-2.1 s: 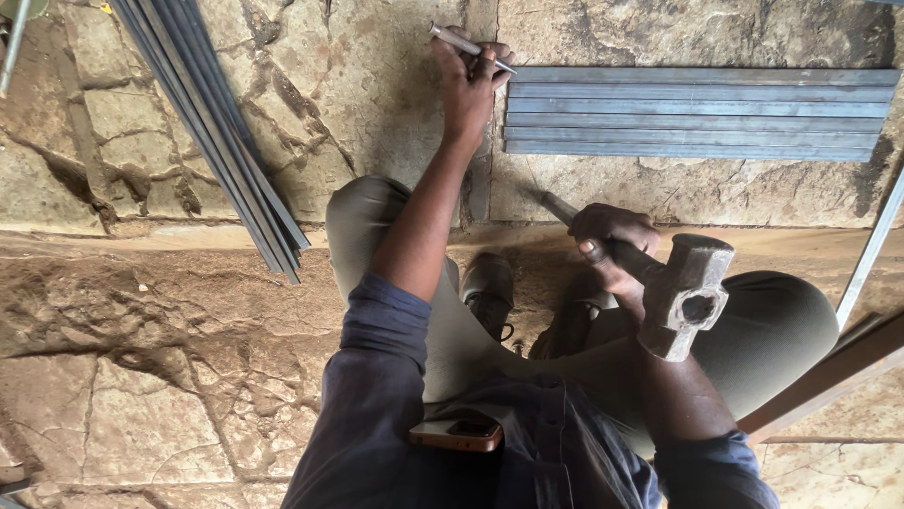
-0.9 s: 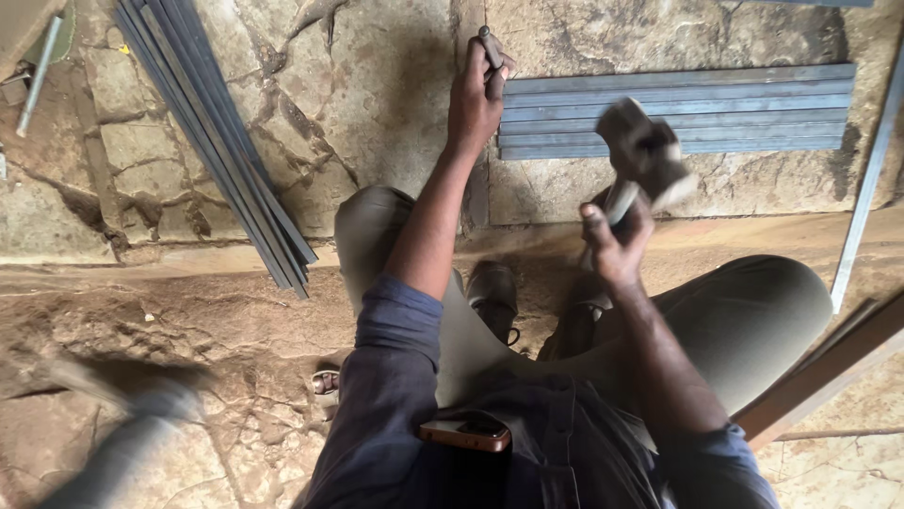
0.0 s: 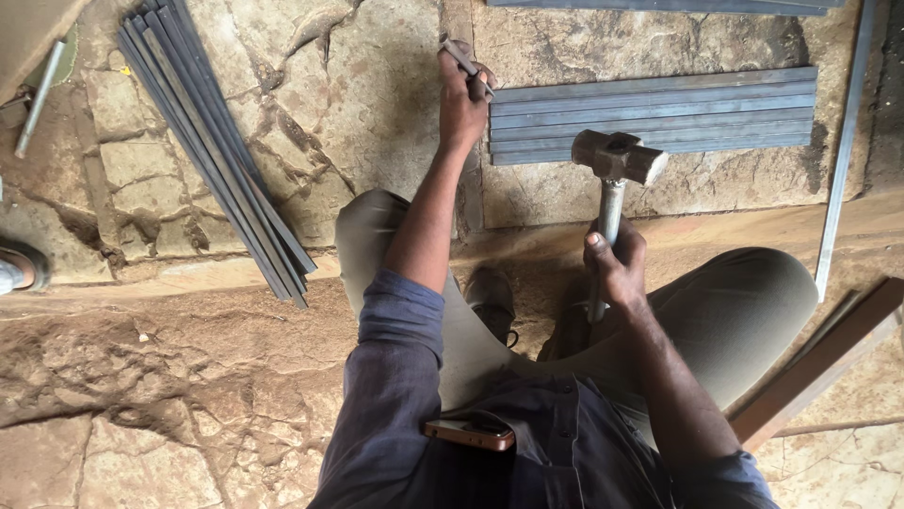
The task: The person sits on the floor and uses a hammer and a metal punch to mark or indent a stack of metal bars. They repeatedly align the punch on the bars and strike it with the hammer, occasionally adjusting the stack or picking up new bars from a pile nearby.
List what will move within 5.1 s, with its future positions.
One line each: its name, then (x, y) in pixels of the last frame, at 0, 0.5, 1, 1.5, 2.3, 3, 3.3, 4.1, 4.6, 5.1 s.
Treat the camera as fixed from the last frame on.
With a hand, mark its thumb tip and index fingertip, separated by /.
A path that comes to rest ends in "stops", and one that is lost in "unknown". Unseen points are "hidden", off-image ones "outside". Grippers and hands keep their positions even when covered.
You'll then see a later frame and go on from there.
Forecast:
steel sledge hammer with metal handle: (612, 202) (700, 180) (597, 99) (579, 242) (572, 239) (572, 241) (613, 205) (576, 181) (578, 217) (578, 219)
pointed metal punch: (469, 66) (486, 66) (510, 79) (435, 84) (451, 94) (457, 93) (475, 77) (465, 85) (445, 91) (452, 89)
left hand: (476, 74)/(466, 47) (496, 78)/(489, 54) (511, 86)/(513, 71) (449, 82)/(436, 69) (463, 97)/(455, 84) (471, 99)/(465, 86) (486, 92)/(483, 76) (477, 88)/(472, 72) (461, 95)/(451, 83) (465, 95)/(460, 83)
right hand: (590, 235)/(592, 234) (682, 226)/(657, 219) (575, 129)/(588, 142) (565, 258)/(558, 256) (548, 253)/(555, 265) (551, 253)/(552, 264) (577, 235)/(580, 247) (553, 206)/(563, 222) (557, 226)/(559, 238) (556, 228)/(558, 239)

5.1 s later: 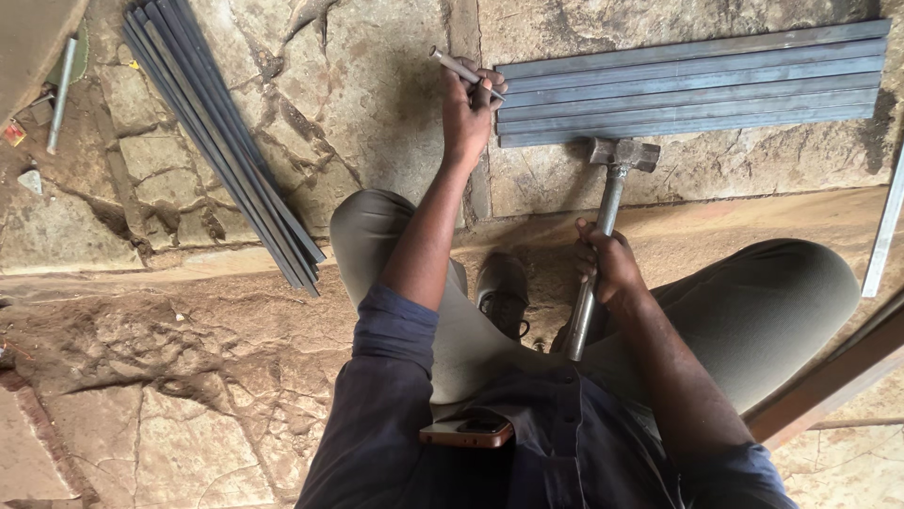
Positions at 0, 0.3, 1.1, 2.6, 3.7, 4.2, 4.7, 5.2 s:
steel sledge hammer with metal handle: (607, 212) (606, 215) (860, 211) (619, 215) (620, 218) (661, 189) (572, 118) (607, 207)
pointed metal punch: (468, 75) (469, 78) (504, 80) (458, 97) (461, 101) (484, 87) (514, 97) (443, 75)
left hand: (482, 81)/(476, 67) (485, 82)/(479, 72) (506, 83)/(511, 70) (474, 99)/(465, 88) (477, 102)/(465, 90) (494, 100)/(494, 89) (515, 105)/(523, 92) (461, 75)/(449, 67)
right hand: (583, 223)/(585, 235) (582, 223)/(588, 238) (800, 211)/(754, 200) (589, 227)/(596, 245) (589, 230)/(595, 242) (628, 217)/(627, 235) (595, 141)/(593, 159) (588, 216)/(595, 234)

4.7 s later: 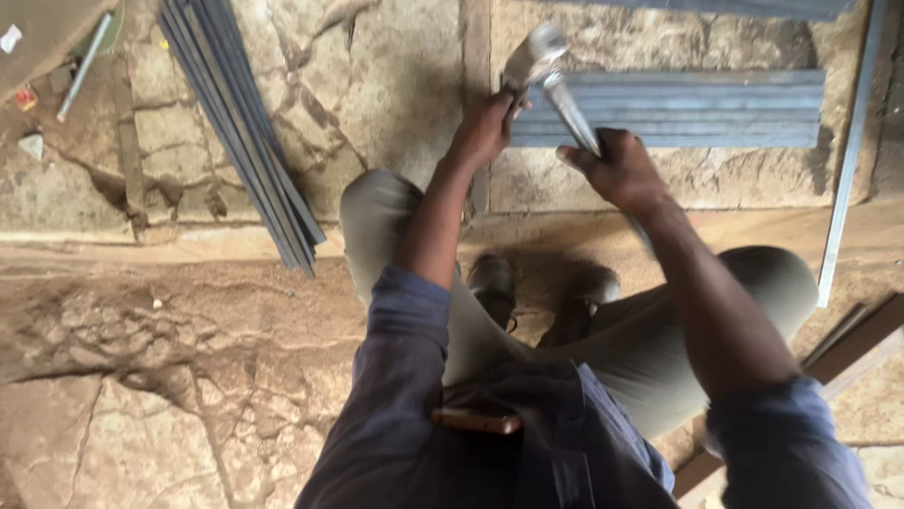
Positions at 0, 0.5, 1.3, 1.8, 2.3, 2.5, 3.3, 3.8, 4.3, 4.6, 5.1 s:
steel sledge hammer with metal handle: (572, 116) (593, 211) (589, 201) (585, 203) (577, 196) (575, 196) (572, 196) (572, 200) (731, 145) (795, 69) (588, 181)
pointed metal punch: (514, 103) (449, 80) (458, 117) (447, 113) (440, 104) (441, 103) (447, 100) (452, 99) (486, 92) (516, 85) (455, 83)
left hand: (514, 111)/(523, 99) (465, 82)/(455, 74) (470, 117)/(469, 113) (459, 109)/(453, 105) (454, 101)/(446, 98) (457, 99)/(446, 96) (462, 98)/(454, 93) (467, 100)/(458, 93) (494, 88)/(493, 78) (517, 88)/(517, 74) (476, 80)/(465, 77)
right hand: (592, 137)/(589, 155) (575, 218)/(581, 235) (578, 195)/(574, 210) (570, 205)/(565, 221) (546, 215)/(548, 218) (547, 214)/(544, 215) (542, 218)/(538, 220) (542, 221)/(541, 223) (611, 186)/(605, 185) (713, 77)/(682, 86) (568, 193)/(577, 207)

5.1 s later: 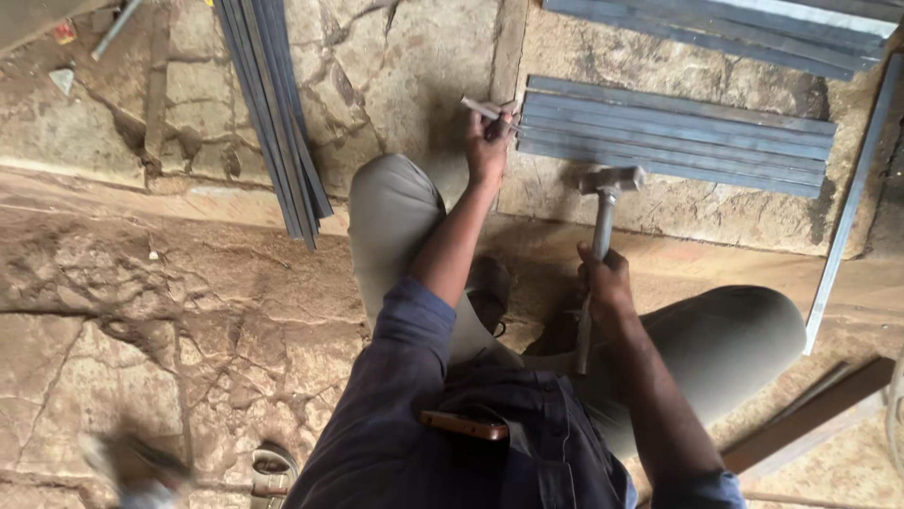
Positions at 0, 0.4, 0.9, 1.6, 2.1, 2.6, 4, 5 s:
steel sledge hammer with metal handle: (602, 233) (609, 236) (603, 235) (600, 236) (600, 237) (601, 236) (586, 169) (681, 247)
pointed metal punch: (489, 113) (483, 125) (478, 124) (481, 126) (482, 127) (482, 127) (536, 141) (598, 134)
left hand: (509, 115)/(500, 109) (499, 123)/(490, 117) (495, 125)/(486, 121) (496, 128)/(490, 122) (497, 129)/(489, 122) (498, 129)/(491, 121) (538, 136)/(541, 128) (604, 176)/(585, 120)
right hand: (580, 242)/(586, 257) (595, 233)/(589, 252) (590, 232)/(582, 251) (587, 234)/(577, 251) (588, 235)/(578, 253) (588, 235)/(577, 253) (604, 194)/(617, 181) (660, 238)/(650, 252)

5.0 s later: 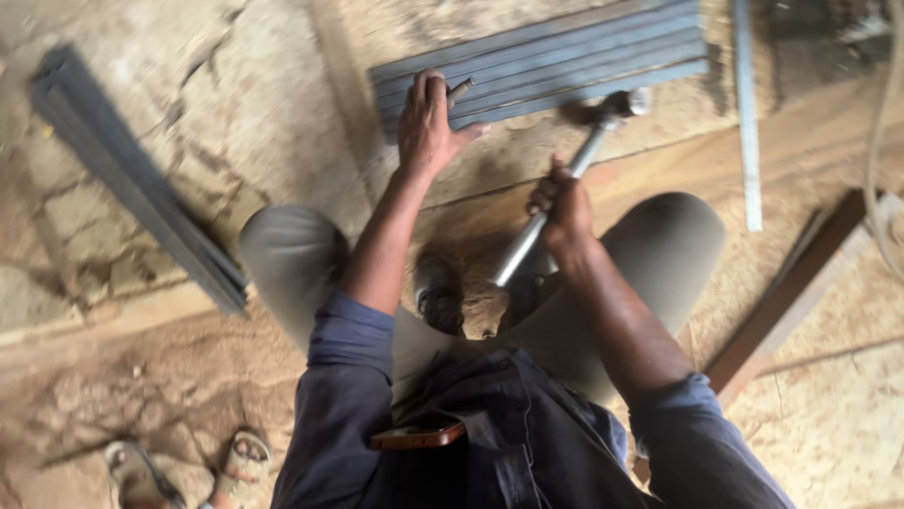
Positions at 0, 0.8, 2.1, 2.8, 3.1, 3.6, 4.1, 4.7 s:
steel sledge hammer with metal handle: (583, 156) (579, 143) (568, 144) (575, 162) (599, 173) (595, 171) (589, 172) (587, 174)
pointed metal punch: (458, 92) (529, 45) (484, 52) (491, 59) (522, 11) outside outside outside
left hand: (485, 126)/(439, 85) (558, 102)/(525, 20) (517, 103)/(490, 18) (532, 94)/(513, 39) (560, 19)/(552, 5) outside outside outside
right hand: (561, 157)/(558, 174) (556, 136)/(553, 153) (544, 140)/(543, 153) (555, 159)/(551, 167) (576, 177)/(573, 190) (568, 183)/(571, 199) (562, 186)/(566, 201) (562, 186)/(564, 199)

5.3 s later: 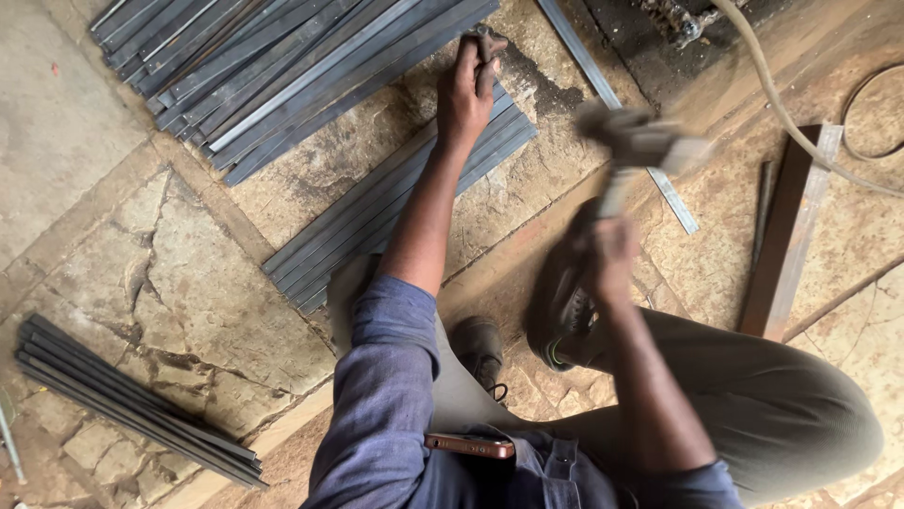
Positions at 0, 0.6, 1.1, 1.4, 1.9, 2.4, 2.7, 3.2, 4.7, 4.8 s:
steel sledge hammer with metal handle: (617, 191) (571, 132) (630, 215) (611, 221) (608, 221) (608, 220) (609, 221) (608, 222) (614, 219) (603, 218)
pointed metal punch: (483, 47) (528, 117) (440, 40) (447, 54) (445, 58) (455, 62) stops
left hand: (492, 58)/(494, 48) (516, 95)/(528, 89) (458, 46)/(449, 35) (459, 52)/(445, 41) (459, 54)/(445, 43) (471, 62)/(455, 47) (473, 61)/(457, 48) (474, 62)/(458, 47) (471, 51)/(462, 49) (473, 54)/(464, 53)
right hand: (607, 216)/(594, 215) (559, 139)/(570, 165) (618, 221)/(613, 248) (599, 224)/(595, 249) (595, 226)/(592, 249) (593, 225)/(591, 249) (594, 225)/(592, 248) (593, 226)/(592, 249) (584, 234)/(596, 252) (579, 236)/(589, 253)

